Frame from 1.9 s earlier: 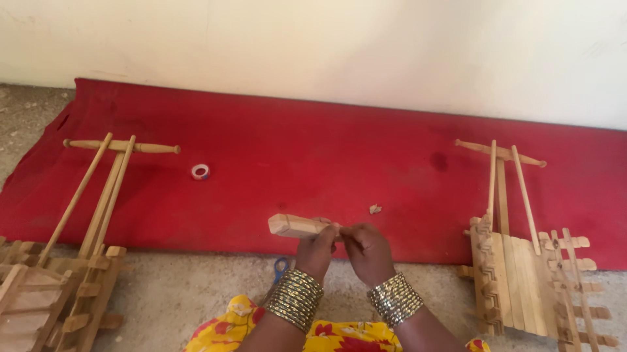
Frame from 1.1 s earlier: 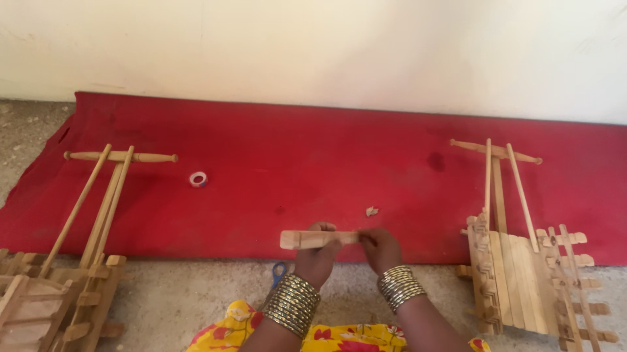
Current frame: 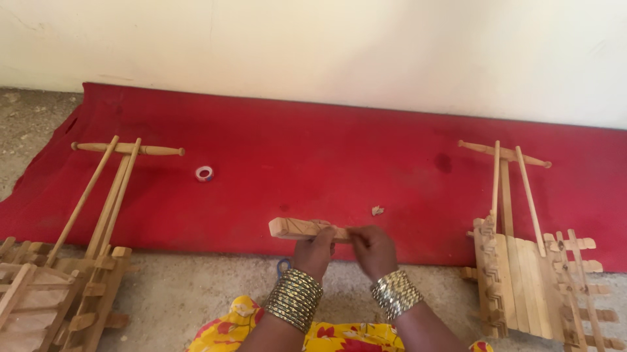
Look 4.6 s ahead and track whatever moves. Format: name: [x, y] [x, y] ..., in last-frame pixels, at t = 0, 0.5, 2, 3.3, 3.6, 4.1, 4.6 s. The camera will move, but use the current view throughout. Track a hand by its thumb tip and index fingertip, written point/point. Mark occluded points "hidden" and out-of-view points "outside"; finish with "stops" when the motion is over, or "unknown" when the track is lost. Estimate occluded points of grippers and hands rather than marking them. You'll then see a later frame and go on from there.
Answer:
carved wooden stick: [313, 231] [315, 231] [299, 210] [330, 219] [370, 242] [374, 249] [339, 236]
left hand: [332, 229]/[335, 232] [337, 232]/[336, 231] [296, 202]/[304, 203] [318, 216]/[337, 224] [361, 240]/[371, 237] [373, 277]/[376, 232] [347, 247]/[340, 215]
right hand: [354, 237]/[352, 231] [345, 240]/[339, 233] [379, 218]/[373, 213] [342, 241]/[336, 237] [389, 215]/[384, 211] [401, 211]/[398, 210] [353, 236]/[344, 229]

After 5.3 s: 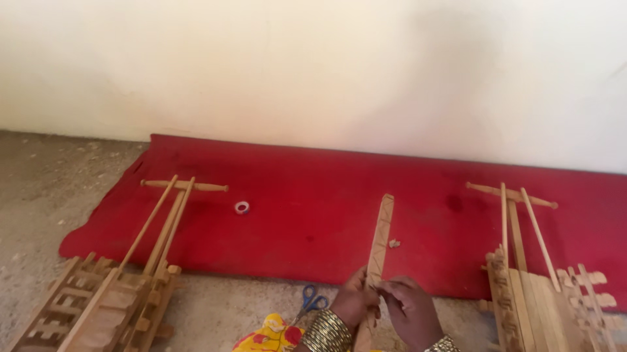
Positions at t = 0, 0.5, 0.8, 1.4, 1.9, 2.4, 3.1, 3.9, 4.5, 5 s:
carved wooden stick: [374, 277] [379, 285] [371, 282] [358, 278] [327, 267] [325, 273] [333, 269] [340, 268] stops
left hand: [378, 298]/[380, 268] [390, 319]/[382, 276] [374, 305]/[373, 270] [347, 264]/[365, 274] [350, 264]/[352, 270] [349, 272]/[348, 271] [352, 267]/[351, 265] [346, 266]/[344, 257] [343, 253]/[342, 252] [349, 262]/[345, 256]
right hand: [390, 295]/[379, 285] [395, 269]/[390, 265] [387, 274]/[382, 267] [373, 280]/[368, 271] [360, 274]/[356, 272] [361, 275]/[360, 268] [366, 275]/[364, 270] [379, 270]/[377, 265] [382, 271]/[382, 270] [382, 273]/[382, 270]

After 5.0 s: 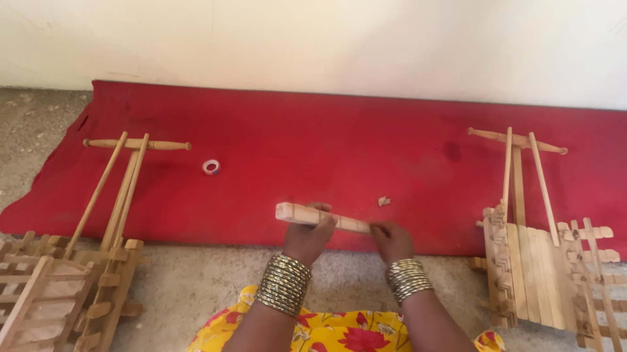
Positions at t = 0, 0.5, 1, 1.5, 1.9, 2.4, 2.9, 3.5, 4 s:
carved wooden stick: [327, 219] [321, 212] [306, 212] [251, 208] [240, 209] [258, 193] [301, 186] [308, 195] [342, 203]
left hand: [334, 217]/[331, 211] [330, 213]/[324, 206] [319, 202]/[327, 206] [288, 197]/[300, 199] [285, 197]/[280, 198] [317, 204]/[308, 201] [311, 194]/[321, 201] [307, 204]/[317, 205] [339, 206]/[351, 212]
right hand: [370, 225]/[371, 221] [363, 226]/[361, 222] [353, 225]/[351, 220] [359, 218]/[354, 217] [342, 231]/[340, 227] [349, 228]/[345, 223] [333, 244]/[332, 235] [342, 247]/[337, 240] [354, 234]/[346, 228]

